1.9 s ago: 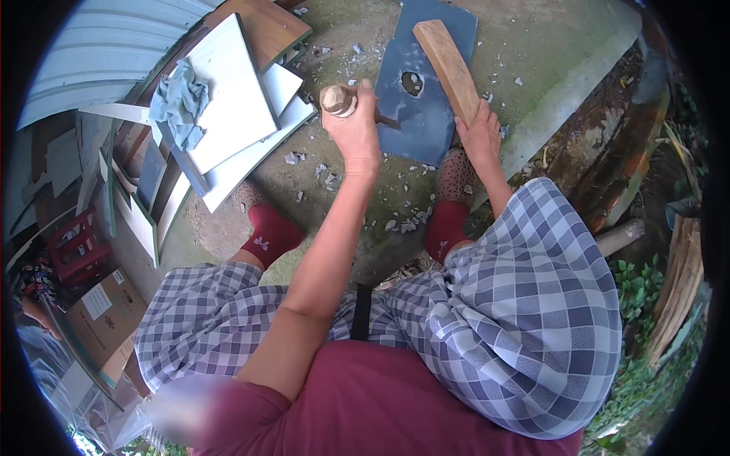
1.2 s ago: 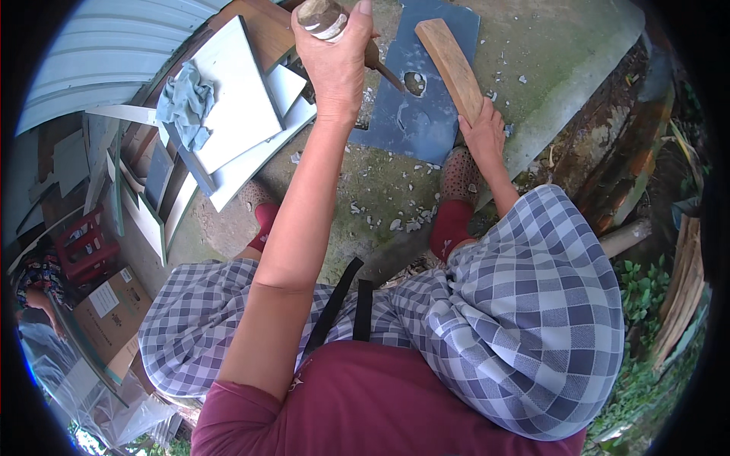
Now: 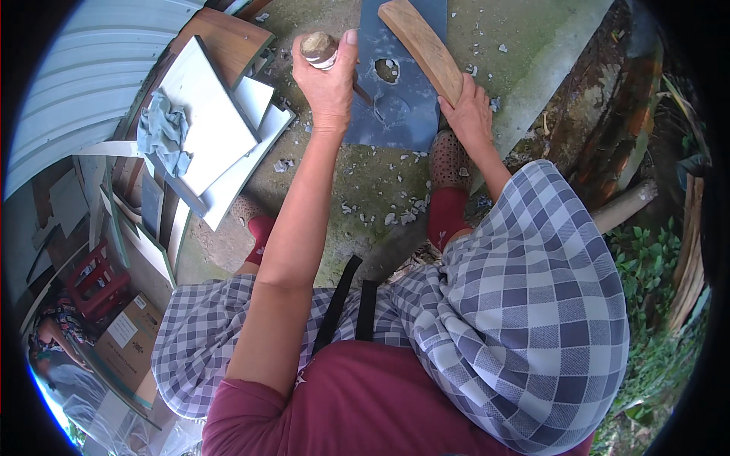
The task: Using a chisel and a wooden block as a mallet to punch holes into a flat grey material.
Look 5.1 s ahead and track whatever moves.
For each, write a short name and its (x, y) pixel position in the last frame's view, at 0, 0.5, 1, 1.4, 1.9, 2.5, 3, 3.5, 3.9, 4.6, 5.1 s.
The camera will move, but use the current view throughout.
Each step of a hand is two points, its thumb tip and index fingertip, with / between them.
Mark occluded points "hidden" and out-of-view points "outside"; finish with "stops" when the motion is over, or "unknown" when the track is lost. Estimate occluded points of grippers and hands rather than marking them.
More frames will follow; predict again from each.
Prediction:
wooden-handled chisel: (340, 71) (343, 71) (347, 81) (345, 87) (347, 88) (351, 90) (354, 91) (350, 80) (347, 72) (341, 79) (336, 84)
long wooden block: (427, 49) (428, 50) (427, 51) (426, 52) outside (376, 28) (348, 34) (339, 53) outside (329, 64) (459, 67)
left hand: (351, 32)/(332, 40) (356, 31)/(335, 39) (363, 53)/(350, 60) (365, 70)/(358, 75) (361, 71)/(356, 73) (367, 72)/(347, 59) (362, 61)/(354, 60) (371, 63)/(359, 59) (375, 64)/(359, 60) (372, 70)/(362, 65) (356, 72)/(345, 71)

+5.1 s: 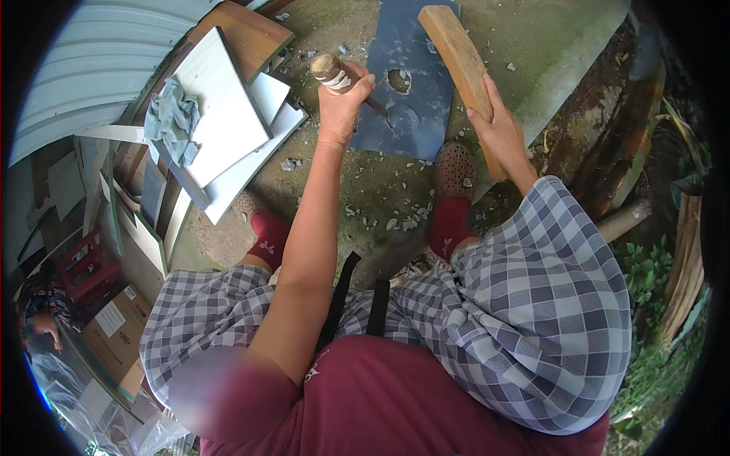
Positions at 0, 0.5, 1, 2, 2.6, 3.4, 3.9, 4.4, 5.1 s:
wooden-handled chisel: (354, 89) (356, 80) (333, 98) (321, 126) (317, 121) (286, 110) (279, 111) (242, 137) (363, 136)
round grey cut-out piece: (404, 116) (404, 116) (404, 116) (397, 114) (409, 130) (399, 159) (371, 180) stops
left hand: (374, 79)/(363, 77) (368, 55)/(349, 59) (317, 84)/(313, 86) (283, 115)/(288, 116) (282, 104)/(287, 110) (247, 90)/(254, 97) (251, 81)/(254, 91) (216, 99)/(223, 110) (378, 140)/(349, 131)
right hand: (470, 110)/(487, 73) (464, 123)/(486, 92) (466, 123)/(488, 93) (397, 119)/(404, 104) (401, 144)/(407, 136) (409, 170)/(410, 149) (439, 135)/(447, 105) (431, 136)/(442, 102) (464, 120)/(489, 98)

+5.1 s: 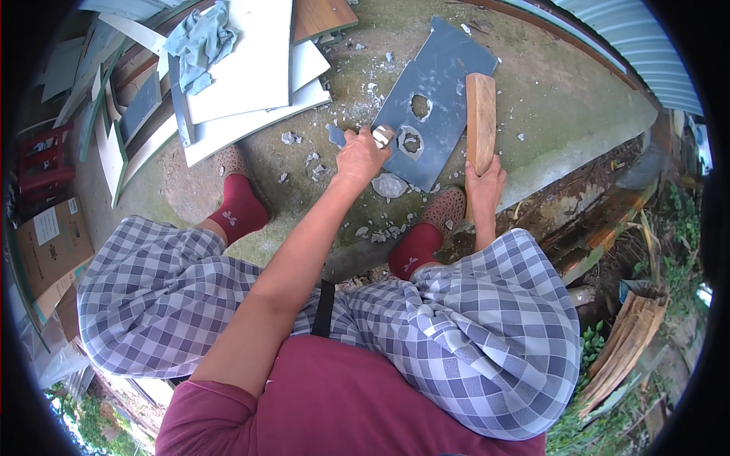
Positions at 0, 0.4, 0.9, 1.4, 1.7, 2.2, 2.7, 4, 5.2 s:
wooden-handled chisel: (374, 141) (368, 146) (354, 116) (334, 137) (335, 109) (390, 51) (392, 65) (378, 54) (374, 56)
long wooden block: (481, 137) (523, 92) (536, 139) (524, 168) (518, 177) (459, 148) (459, 148) (450, 145) (447, 143)
flat blue-grey sheet: (433, 104) (434, 104) (433, 105) (430, 110) (424, 115) stops
left hand: (388, 151)/(363, 130) (379, 158)/(359, 138) (370, 127)/(348, 106) (364, 127)/(342, 120) (364, 82)/(348, 79) (411, 28)/(399, 24) (421, 51)/(411, 41) (397, 25)/(385, 19) (397, 35)/(387, 27)
right hand: (468, 165)/(497, 156) (515, 119)/(539, 111) (533, 167)/(556, 151) (514, 197)/(539, 189) (503, 204)/(525, 196) (447, 192)/(471, 175) (446, 191)/(469, 175) (436, 189)/(465, 172) (433, 187)/(465, 169)

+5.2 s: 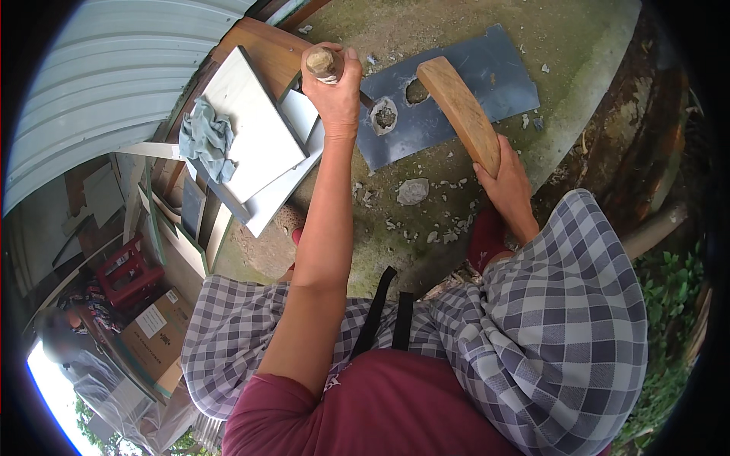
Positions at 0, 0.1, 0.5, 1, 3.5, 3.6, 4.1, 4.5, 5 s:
wooden-handled chisel: (342, 82) (341, 80) (355, 93) (360, 55) (393, 149) (392, 153) (395, 155) (385, 139) (325, 152)
left hand: (347, 51)/(335, 49) (345, 49)/(333, 49) (340, 55)/(337, 59) (376, 32)/(365, 32) (417, 133)/(402, 119) (418, 137)/(404, 121) (419, 138)/(404, 123) (403, 125)/(388, 118) (329, 99)/(328, 105)

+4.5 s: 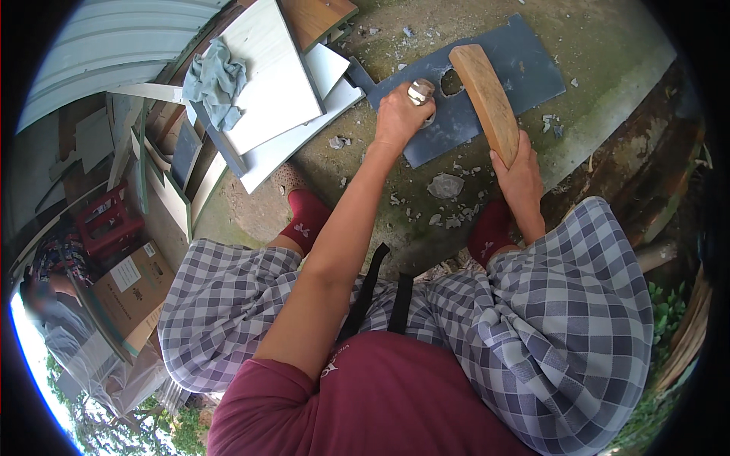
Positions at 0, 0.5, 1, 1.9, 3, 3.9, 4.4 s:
wooden-handled chisel: (405, 112) (344, 111) (368, 111) (382, 136) (364, 67) (364, 61) (370, 67)
long wooden block: (493, 107) (493, 106) (492, 107) (581, 121) (525, 129) stops
left hand: (427, 102)/(412, 92) (362, 57)/(356, 64) (382, 66)/(369, 75) (402, 92)/(386, 102) (369, 31)/(356, 35) (376, 37)/(365, 45) (375, 42)/(368, 49)
right hand: (495, 153)/(523, 130) (495, 153)/(524, 131) (495, 154)/(523, 130) (577, 164)/(603, 143) (515, 158)/(540, 144) stops

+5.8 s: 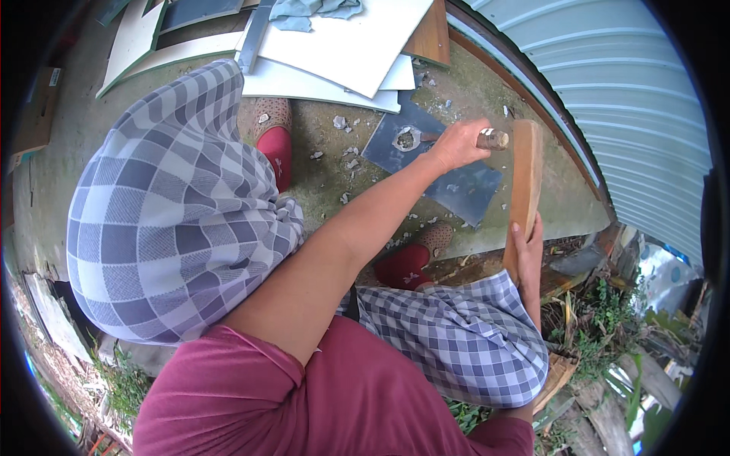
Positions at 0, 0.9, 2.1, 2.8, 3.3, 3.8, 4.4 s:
wooden-handled chisel: (462, 138) (465, 133) (468, 155) (418, 87) (416, 87) (442, 116) (444, 109)
long wooden block: (525, 199) (620, 198) (557, 180) (583, 184) (556, 180) (547, 173) (512, 164)
left hand: (487, 150)/(484, 132) (489, 143)/(486, 124) (488, 170)/(493, 156) (445, 81)/(421, 60) (440, 89)/(416, 70) (468, 115)/(454, 100) (467, 107)/(461, 93)
right hand: (515, 226)/(533, 211) (587, 198)/(583, 177) (550, 204)/(565, 188) (573, 213)/(589, 191) (546, 212)/(571, 189) (544, 197)/(562, 178) (513, 191)/(528, 169)

